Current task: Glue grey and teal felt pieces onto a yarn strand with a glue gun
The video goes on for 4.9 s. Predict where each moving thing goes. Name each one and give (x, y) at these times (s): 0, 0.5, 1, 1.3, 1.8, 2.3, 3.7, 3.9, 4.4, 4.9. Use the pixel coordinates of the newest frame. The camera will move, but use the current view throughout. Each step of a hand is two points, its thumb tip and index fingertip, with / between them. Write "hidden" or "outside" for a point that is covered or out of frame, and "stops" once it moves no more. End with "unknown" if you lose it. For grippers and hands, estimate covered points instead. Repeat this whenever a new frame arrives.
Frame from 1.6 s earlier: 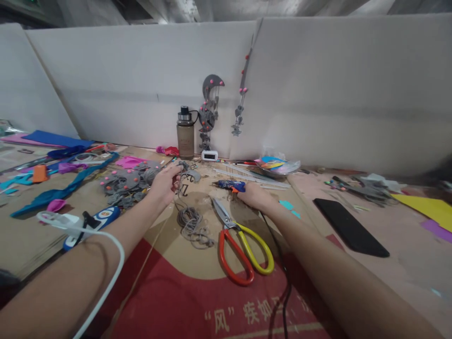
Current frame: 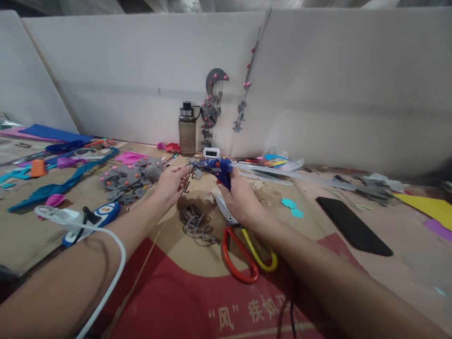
blue hot glue gun: (220, 169) (229, 165) (237, 181) (250, 184) stops
small grey felt piece: (193, 167) (191, 167) (198, 168) (208, 174) (212, 174) (212, 175) (210, 180) stops
left hand: (194, 166)/(192, 170) (192, 167)/(189, 170) (200, 171)/(196, 172) (205, 176)/(204, 174) (210, 175)/(208, 176) (213, 178)/(209, 178) (211, 182)/(207, 184) (211, 182)/(206, 184) (214, 182)/(210, 183) (215, 183)/(212, 184)
right hand: (221, 183)/(218, 173) (226, 178)/(224, 168) (236, 182)/(243, 183) (211, 178)/(220, 172) (214, 178)/(216, 182) (214, 178)/(217, 180) (215, 184)/(215, 182) (214, 184)/(216, 184) (216, 182)/(217, 189) (217, 183)/(219, 185)

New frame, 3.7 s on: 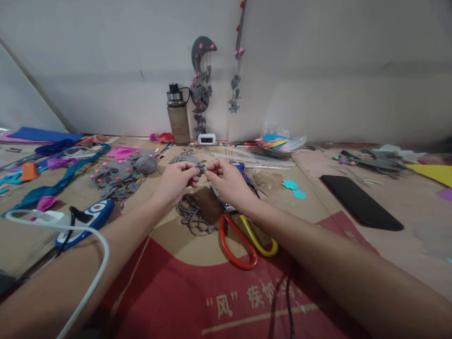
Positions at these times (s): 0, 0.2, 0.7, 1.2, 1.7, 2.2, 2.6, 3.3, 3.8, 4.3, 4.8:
blue hot glue gun: (239, 169) (239, 169) (239, 169) (239, 169) (239, 169) (239, 169) (239, 169) (239, 169) (232, 168) (226, 145) (217, 151)
small grey felt piece: (202, 168) (202, 167) (203, 166) (204, 167) (208, 174) (198, 168) (181, 163) (182, 155) (192, 153) (183, 154) (182, 154)
left hand: (203, 170)/(199, 173) (203, 170)/(198, 172) (205, 169)/(201, 171) (206, 171)/(203, 172) (210, 174)/(208, 177) (198, 169)/(197, 172) (183, 162)/(181, 163) (182, 155)/(179, 157) (192, 156)/(189, 161) (183, 153)/(180, 157) (183, 152)/(179, 158)
right hand: (207, 172)/(208, 170) (207, 172)/(209, 172) (208, 170)/(209, 177) (209, 171)/(211, 173) (211, 176)/(213, 177) (205, 176)/(204, 174) (199, 177)/(198, 183) (205, 176)/(202, 180) (236, 178)/(238, 176) (224, 165)/(224, 149) (215, 168)/(211, 154)

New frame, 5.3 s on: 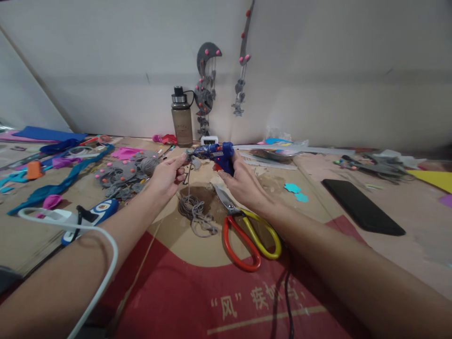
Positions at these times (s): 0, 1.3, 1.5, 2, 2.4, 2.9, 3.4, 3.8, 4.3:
blue hot glue gun: (220, 154) (221, 156) (226, 154) (241, 157) (237, 156) (229, 153) (224, 154) stops
right hand: (221, 169)/(216, 157) (220, 170)/(216, 157) (220, 170)/(220, 160) (237, 167)/(238, 163) (234, 169)/(235, 164) (227, 169)/(226, 160) (224, 172)/(220, 163) stops

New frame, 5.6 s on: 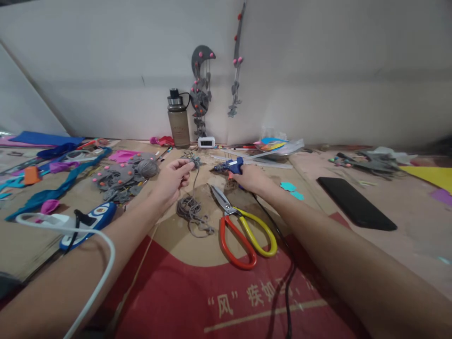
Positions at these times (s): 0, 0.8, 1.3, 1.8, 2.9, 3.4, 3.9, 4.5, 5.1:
small grey felt piece: (196, 162) (199, 165) (205, 169) (206, 171) (208, 174) (180, 162) (149, 141) (175, 162) (172, 159)
left hand: (196, 164)/(190, 164) (201, 167)/(196, 168) (208, 170)/(201, 171) (208, 170)/(206, 177) (209, 175)/(208, 180) (177, 163)/(179, 166) (150, 143)/(151, 144) (174, 162)/(174, 164) (172, 159)/(171, 162)
right hand: (234, 174)/(238, 176) (211, 159)/(211, 166) (208, 167)/(211, 172) (210, 170)/(210, 174) (210, 175)/(212, 178) (212, 170)/(211, 176) (215, 139)/(214, 145) (229, 217)/(233, 211) (254, 226)/(246, 215)

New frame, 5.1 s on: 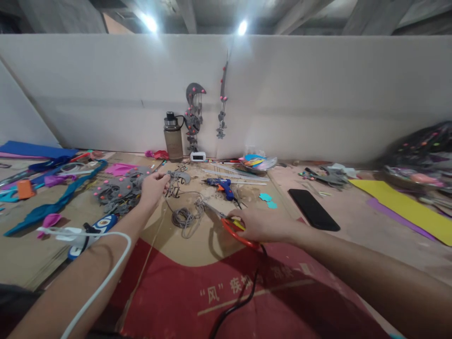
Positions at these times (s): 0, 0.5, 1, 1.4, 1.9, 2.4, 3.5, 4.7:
red and yellow scissors: (227, 223) (234, 201) (224, 195) (218, 192) (223, 184) (222, 185) (211, 199) (215, 196)
small grey felt piece: (170, 176) (173, 177) (180, 178) (190, 182) (207, 193) (206, 191) (183, 172) (183, 173)
left hand: (171, 176)/(170, 178) (173, 177)/(172, 180) (182, 178)/(178, 180) (191, 182)/(186, 186) (208, 194)/(204, 198) (203, 189)/(200, 195) (184, 175)/(181, 179) (183, 174)/(182, 178)
right hand: (238, 233)/(232, 223) (239, 221)/(228, 204) unknown

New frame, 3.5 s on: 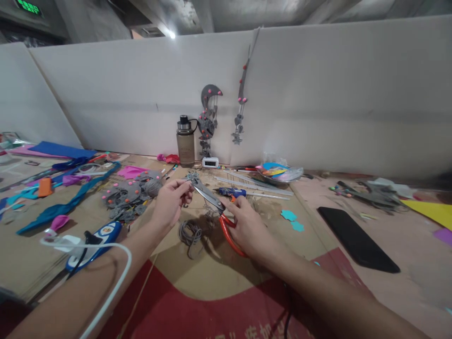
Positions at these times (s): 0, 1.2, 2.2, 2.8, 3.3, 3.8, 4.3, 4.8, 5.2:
blue hot glue gun: (234, 194) (234, 194) (234, 194) (234, 194) (234, 194) (234, 194) (242, 204) (252, 195) (260, 184)
red and yellow scissors: (223, 213) (228, 209) (229, 210) (226, 221) (216, 264) (223, 265) stops
small grey felt piece: (193, 180) (193, 180) (196, 184) (182, 179) (178, 178) (191, 183) (190, 183) (196, 185) (202, 187)
left hand: (194, 183)/(190, 187) (193, 182)/(192, 186) (194, 184)/(194, 189) (180, 177)/(176, 178) (177, 177)/(173, 178) (191, 183)/(186, 184) (187, 183)/(183, 183) unknown
right hand: (226, 218)/(217, 197) (232, 212)/(223, 194) (234, 214)/(226, 198) (230, 225)/(222, 221) (226, 269)/(220, 260) (204, 201)/(200, 206) (243, 191)/(244, 190) (247, 198)/(248, 193) (238, 193)/(243, 186)

